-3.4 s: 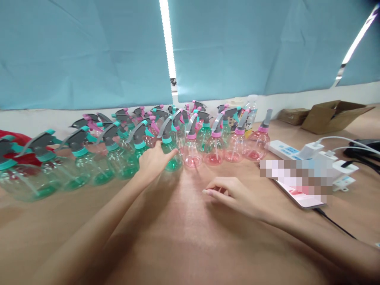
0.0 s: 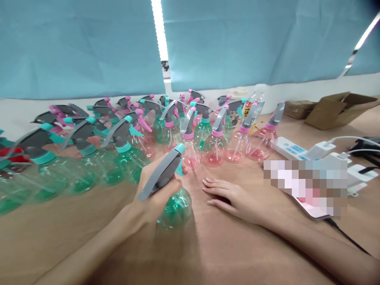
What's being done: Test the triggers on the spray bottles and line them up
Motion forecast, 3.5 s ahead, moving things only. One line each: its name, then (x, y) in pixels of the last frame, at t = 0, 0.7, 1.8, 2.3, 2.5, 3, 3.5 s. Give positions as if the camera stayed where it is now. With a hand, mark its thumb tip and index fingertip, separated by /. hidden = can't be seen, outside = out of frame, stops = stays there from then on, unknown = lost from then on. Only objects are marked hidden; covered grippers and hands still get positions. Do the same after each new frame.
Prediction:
left hand: (177, 180)/(174, 185) (178, 176)/(179, 175) (179, 175)/(180, 174) unknown

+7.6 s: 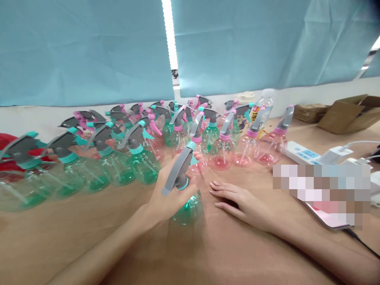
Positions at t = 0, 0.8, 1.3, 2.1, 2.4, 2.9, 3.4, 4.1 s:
left hand: (193, 181)/(200, 164) (192, 182)/(197, 173) unknown

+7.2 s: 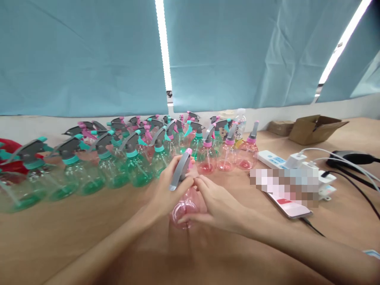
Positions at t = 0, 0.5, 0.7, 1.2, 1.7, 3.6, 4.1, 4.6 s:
pink spray bottle: (183, 198) (177, 188) (174, 185) (172, 183) (173, 184) (175, 179) (176, 180) (177, 181)
left hand: (194, 174)/(193, 159) (183, 176)/(192, 165) (178, 173)/(185, 166) (178, 175)/(181, 174) (181, 176)/(188, 166) (179, 175)/(185, 166) unknown
right hand: (183, 220)/(185, 186) (207, 213)/(203, 187) (207, 214)/(203, 188) (208, 216)/(203, 188) (209, 215)/(204, 189) (210, 212)/(204, 189) stops

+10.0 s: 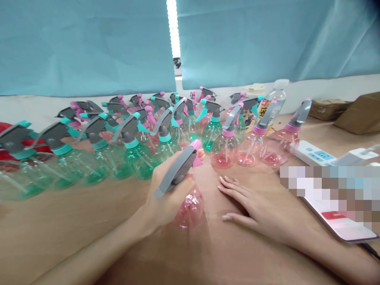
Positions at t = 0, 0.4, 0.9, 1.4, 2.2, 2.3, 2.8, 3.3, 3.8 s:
pink spray bottle: (186, 195) (187, 195) (186, 194) (187, 194) (184, 197) (186, 195) (188, 194) (191, 198) (200, 166)
left hand: (190, 175)/(191, 178) (192, 177)/(200, 167) (192, 178)/(198, 171) (193, 177)/(203, 161) (189, 176)/(197, 175) (191, 175)/(199, 168) (197, 167)/(196, 145) (210, 173)/(202, 146) (177, 205)/(174, 175)
right hand: (226, 218)/(219, 187) (226, 220)/(219, 187) (226, 219)/(219, 187) (226, 219)/(219, 187) (226, 219)/(218, 187) (226, 219)/(218, 186) (220, 225)/(213, 195) (174, 234)/(181, 182) (196, 181)/(206, 168)

